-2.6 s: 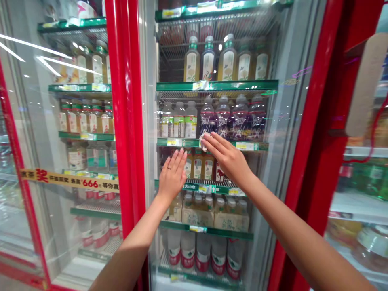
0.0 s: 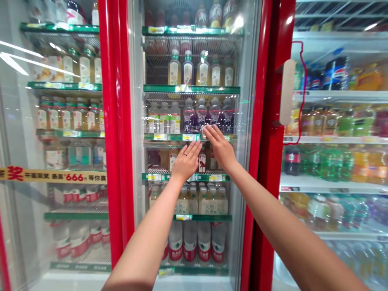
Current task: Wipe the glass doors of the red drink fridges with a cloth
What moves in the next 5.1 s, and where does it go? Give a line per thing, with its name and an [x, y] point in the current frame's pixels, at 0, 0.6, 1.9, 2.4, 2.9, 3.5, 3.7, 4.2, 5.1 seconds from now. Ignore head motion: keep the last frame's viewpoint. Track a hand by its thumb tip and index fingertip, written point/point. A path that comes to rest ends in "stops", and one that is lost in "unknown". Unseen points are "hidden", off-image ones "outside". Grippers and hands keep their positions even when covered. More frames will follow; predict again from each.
small white cloth: [205, 131] [218, 135] [234, 133] [237, 134] [246, 135] [245, 143] [241, 141] [238, 140] [228, 141]
left hand: [195, 159]/[202, 143] [195, 158]/[202, 143] [196, 158]/[202, 144] [195, 158]/[202, 144] [209, 161]/[222, 146] [214, 164]/[226, 150] [214, 165]/[225, 150] [214, 165]/[225, 151] [196, 165]/[206, 151]
right hand: [217, 144]/[204, 127] [226, 147]/[216, 128] [239, 142]/[231, 128] [243, 143]/[236, 128] [254, 145]/[246, 129] [253, 154]/[246, 138] [250, 153]/[241, 138] [247, 152]/[238, 137] [238, 151]/[227, 137]

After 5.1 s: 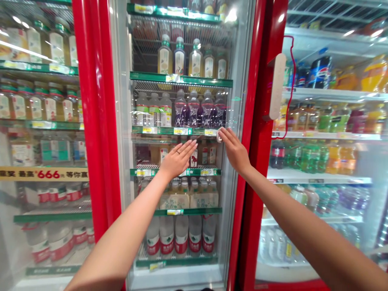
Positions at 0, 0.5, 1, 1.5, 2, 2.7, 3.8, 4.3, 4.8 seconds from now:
small white cloth: [219, 135] [216, 135] [210, 137] [208, 136] [203, 136] [191, 134] [182, 135] [179, 136] [174, 133]
left hand: [187, 160]/[198, 145] [187, 160]/[197, 146] [186, 160]/[196, 146] [186, 161]/[196, 146] [180, 157]/[184, 141] [177, 163]/[180, 148] [162, 171]/[159, 154] [157, 179]/[157, 161] [163, 179]/[156, 163]
right hand: [229, 145]/[219, 131] [226, 145]/[215, 131] [219, 147]/[208, 133] [216, 145]/[206, 130] [209, 144]/[201, 129] [199, 143]/[187, 128] [185, 144]/[176, 131] [182, 139]/[173, 134] [178, 141]/[164, 135]

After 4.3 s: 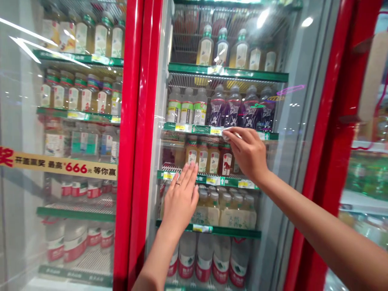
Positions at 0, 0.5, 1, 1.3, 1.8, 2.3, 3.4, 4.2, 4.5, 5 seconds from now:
small white cloth: [227, 135] [221, 131] [222, 134] [217, 141] [209, 140] [202, 135] [194, 132] [200, 123] [181, 129] [169, 122]
left hand: [193, 186]/[198, 164] [198, 187]/[197, 166] [198, 190]/[196, 169] [197, 191]/[196, 172] [195, 192]/[196, 171] [195, 193]/[196, 172] [181, 186]/[175, 166] [181, 186]/[175, 167] [180, 187]/[174, 167] [177, 189]/[176, 168]
right hand: [231, 139]/[219, 132] [223, 141]/[208, 133] [219, 149]/[207, 132] [222, 157]/[207, 143] [216, 155]/[197, 142] [209, 149]/[190, 139] [202, 146]/[182, 137] [203, 137]/[185, 127] [188, 141]/[171, 133] [173, 136]/[156, 128]

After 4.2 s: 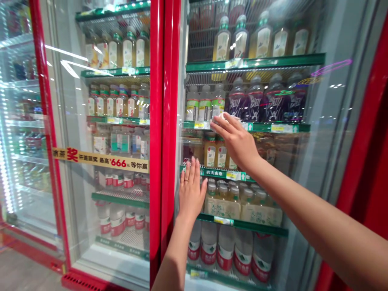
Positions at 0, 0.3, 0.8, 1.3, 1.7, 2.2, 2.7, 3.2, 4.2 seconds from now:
small white cloth: [219, 120] [201, 126] [190, 121] [185, 115] [188, 133] [202, 168] [181, 136] [181, 139] [194, 144]
left hand: [202, 179]/[197, 161] [202, 180]/[196, 162] [199, 182]/[198, 162] [196, 184]/[197, 164] [197, 180]/[196, 161] [200, 180]/[205, 160] [176, 143]/[182, 129] [176, 152]/[184, 131] [187, 154]/[201, 134]
right hand: [223, 133]/[205, 125] [208, 137]/[192, 131] [194, 134]/[179, 127] [189, 129]/[174, 121] [196, 141]/[184, 139] [202, 166]/[200, 159] [230, 191]/[222, 169] [237, 187]/[242, 169] [234, 187]/[238, 169]

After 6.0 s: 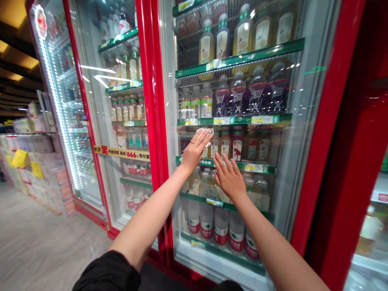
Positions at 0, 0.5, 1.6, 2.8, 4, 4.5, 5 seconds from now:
small white cloth: [206, 135] [215, 135] [223, 134] [247, 130] [265, 138] [286, 137] [302, 132]
left hand: [199, 145]/[213, 132] [207, 145]/[224, 133] [211, 145]/[234, 132] [235, 141]/[259, 129] [251, 147]/[282, 136] [274, 147]/[309, 135] [290, 144]/[331, 128]
right hand: [215, 172]/[213, 157] [244, 171]/[247, 152] [257, 187]/[261, 170] [260, 188]/[268, 171] [276, 187]/[286, 169] [285, 187]/[302, 170] [291, 188]/[309, 170]

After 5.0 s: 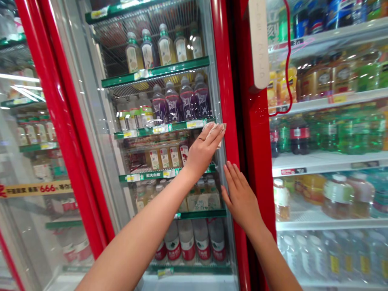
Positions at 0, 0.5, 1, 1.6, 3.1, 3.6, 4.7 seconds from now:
small white cloth: [215, 133] [221, 128] [228, 130] [226, 139] [204, 141] [190, 139] [176, 147]
left hand: [212, 144]/[229, 127] [219, 140]/[235, 120] [227, 141]/[239, 128] [224, 151]/[238, 139] [201, 153]/[216, 139] [185, 151]/[202, 136] [171, 160]/[185, 145]
right hand: [223, 185]/[227, 165] [225, 185]/[229, 166] [227, 185]/[233, 166] [223, 190]/[225, 172] [217, 192]/[216, 174] [206, 191]/[205, 172] [193, 190]/[192, 172]

